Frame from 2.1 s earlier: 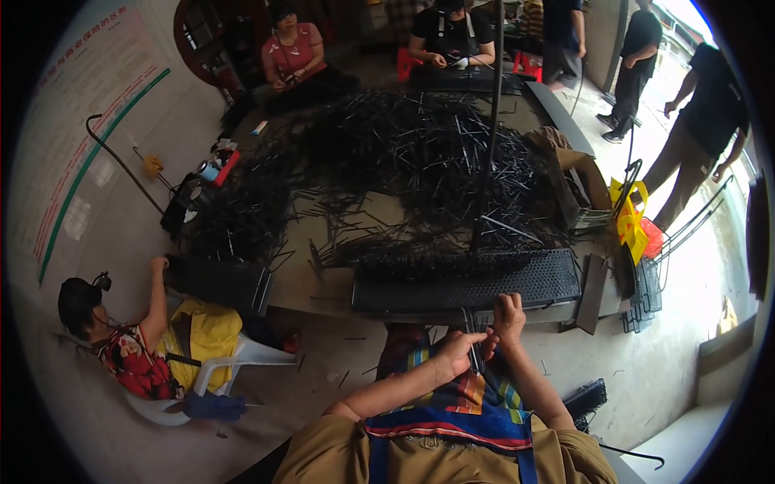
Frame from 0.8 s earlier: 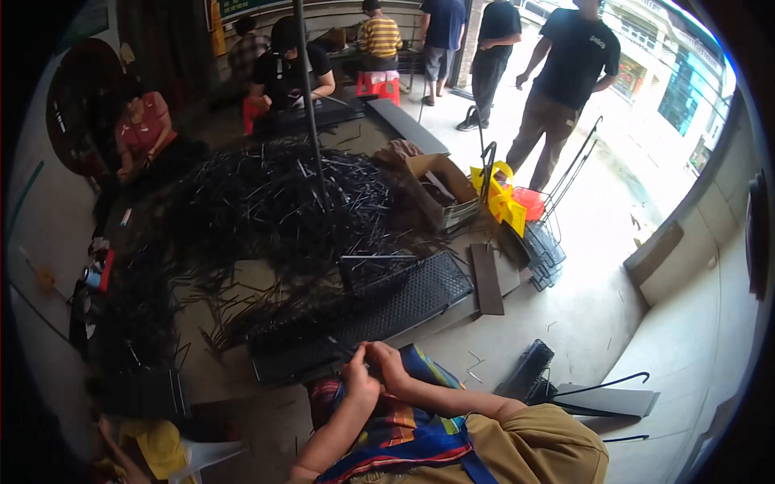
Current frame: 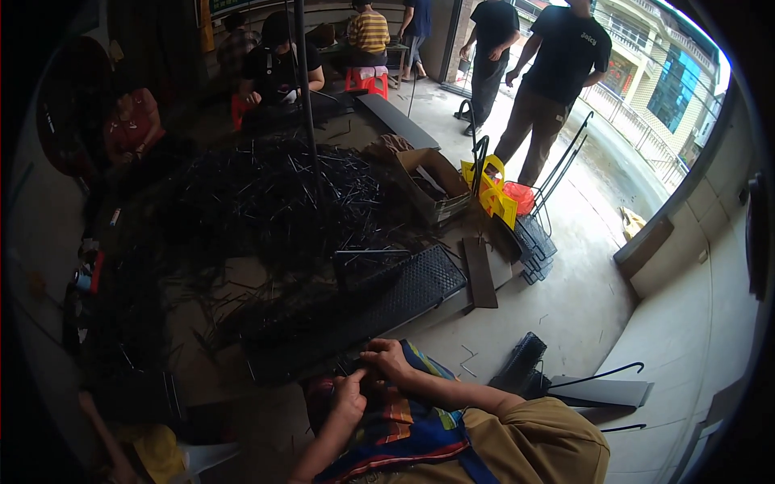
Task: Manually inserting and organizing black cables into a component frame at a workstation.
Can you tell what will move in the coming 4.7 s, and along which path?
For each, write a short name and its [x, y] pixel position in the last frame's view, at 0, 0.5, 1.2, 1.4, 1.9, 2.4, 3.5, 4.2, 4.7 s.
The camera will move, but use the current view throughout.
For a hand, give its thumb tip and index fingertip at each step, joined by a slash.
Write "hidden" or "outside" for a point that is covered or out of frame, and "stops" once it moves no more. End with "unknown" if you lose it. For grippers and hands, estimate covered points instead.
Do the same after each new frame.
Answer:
right hand: [364, 352]/[365, 354] [364, 352]/[364, 354] [395, 311]/[398, 311] [380, 313]/[384, 312] [351, 309]/[352, 306] [353, 317]/[353, 315] [374, 341]/[372, 342] [373, 333]/[373, 330] [369, 337]/[368, 334]

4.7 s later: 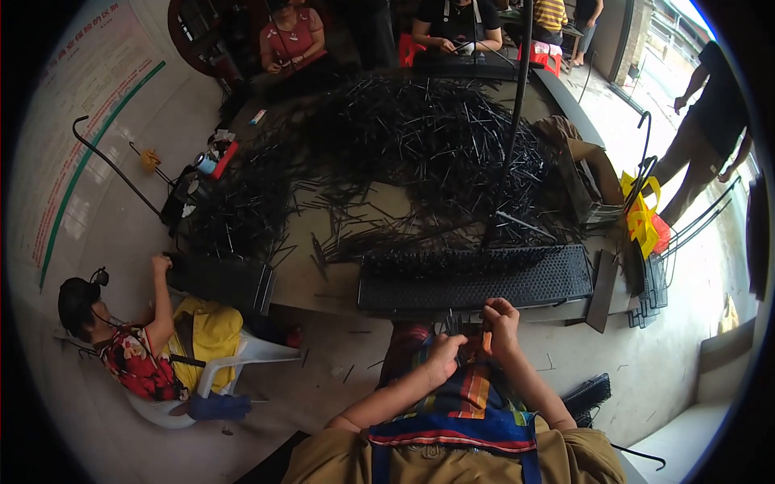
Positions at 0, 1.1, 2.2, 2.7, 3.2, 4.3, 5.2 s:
bundle of thin black sticks: [453, 332] [451, 315] [443, 314] [450, 333] [454, 333] [451, 327] [456, 319]
left hand: [464, 339]/[469, 333] [460, 316]/[465, 313] [453, 320]/[459, 316] [466, 337]/[469, 337] [471, 338]/[473, 337] [463, 326]/[468, 324] [473, 316]/[475, 311]
right hand: [486, 307]/[487, 303] [494, 297]/[498, 290] [585, 276]/[626, 203] [476, 321]/[478, 321] [480, 318]/[482, 314] [488, 275]/[492, 272] [480, 295]/[480, 290]

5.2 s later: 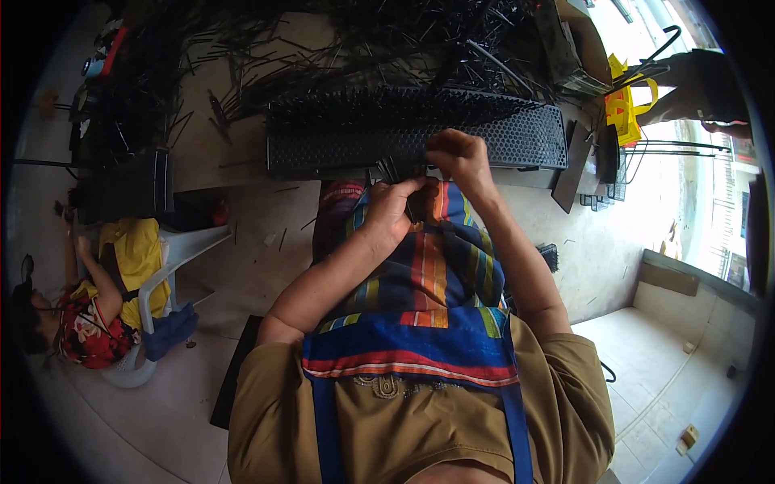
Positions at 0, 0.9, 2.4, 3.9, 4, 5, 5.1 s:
bundle of thin black sticks: [401, 180] [403, 179] [386, 187] stops
left hand: [424, 177]/[426, 171] [421, 179]/[424, 176] [400, 193]/[404, 185] [402, 180]/[404, 178] [403, 179]/[404, 178] [401, 188]/[404, 182] [401, 188]/[404, 182]
right hand: [433, 150]/[433, 143] [456, 108]/[461, 104] [440, 135]/[444, 134] [411, 124]/[413, 118] [410, 121]/[413, 115] [424, 113]/[429, 112] [424, 112]/[429, 112]

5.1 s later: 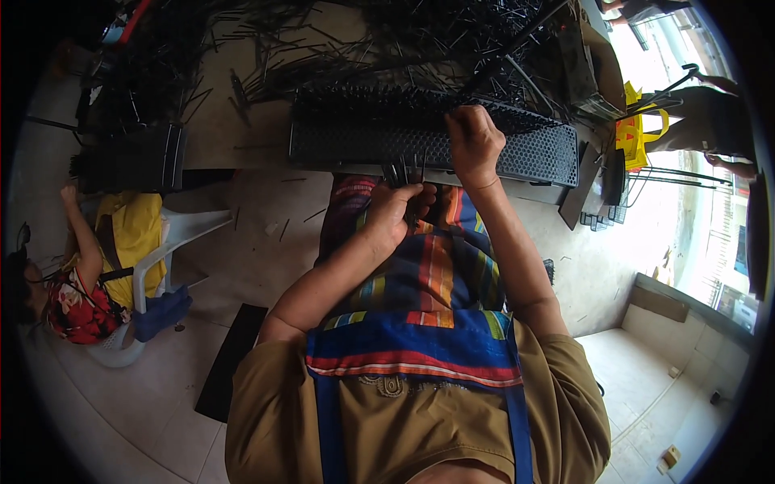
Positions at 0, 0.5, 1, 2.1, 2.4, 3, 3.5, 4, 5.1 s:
bundle of thin black sticks: [401, 183] [400, 181] [401, 180] [399, 186] [388, 187] [378, 182] [380, 182] stops
left hand: [420, 187]/[423, 181] [419, 184]/[422, 178] [420, 184]/[422, 176] [414, 188]/[416, 181] [409, 187]/[411, 179] [394, 184]/[395, 176] stops
right hand: [453, 115]/[458, 115] [453, 112]/[458, 112] [448, 118]/[451, 116] [444, 143]/[446, 132] [423, 151]/[429, 142] [401, 118]/[406, 113] [396, 131]/[396, 123] [392, 124]/[392, 120] [411, 122]/[412, 118]

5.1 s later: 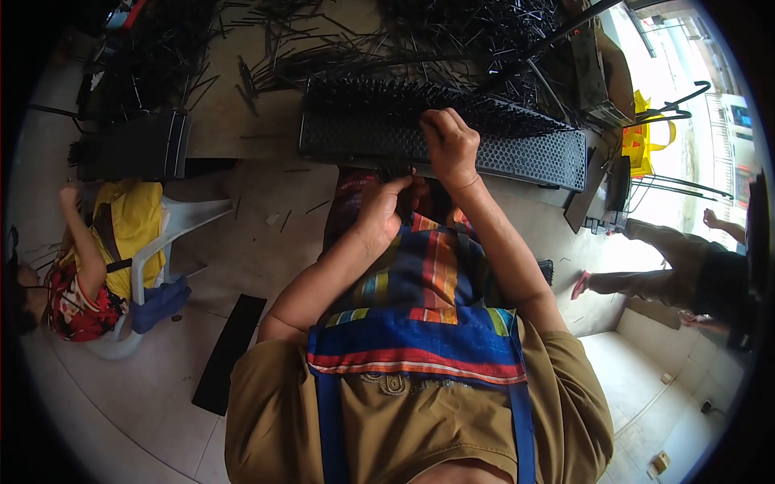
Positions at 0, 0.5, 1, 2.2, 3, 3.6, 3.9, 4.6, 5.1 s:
left hand: [411, 178]/[412, 172] [413, 173]/[414, 170] [414, 179]/[416, 173] [416, 173]/[420, 169] [419, 183]/[420, 172] [420, 183]/[423, 179] stops
right hand: [427, 119]/[429, 116] [422, 131]/[424, 124] [439, 114]/[446, 113] [430, 124]/[429, 124] [451, 118]/[457, 116] [447, 117]/[450, 114] [449, 119]/[452, 116] [437, 132]/[437, 128] [425, 119]/[430, 117]

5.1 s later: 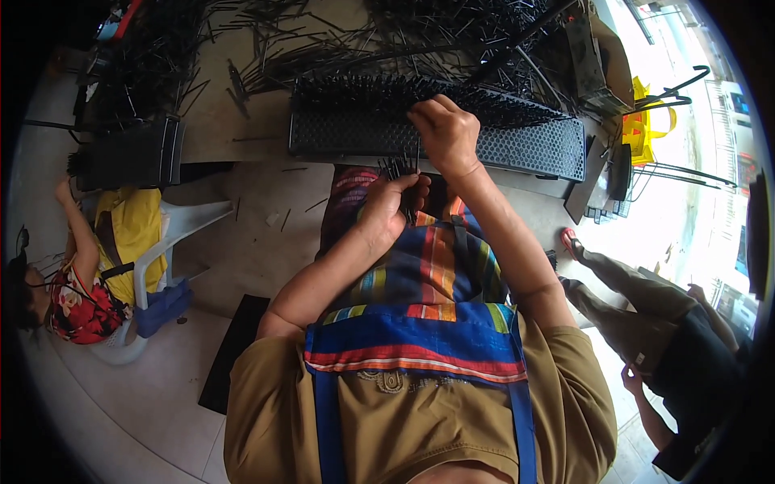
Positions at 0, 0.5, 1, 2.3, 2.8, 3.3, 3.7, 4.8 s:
right hand: [414, 113]/[420, 110] [428, 139]/[431, 126] [447, 128]/[453, 119] [431, 116]/[432, 112] [426, 116]/[424, 108] [440, 147]/[443, 137] [453, 114]/[459, 108] [423, 149]/[418, 142]

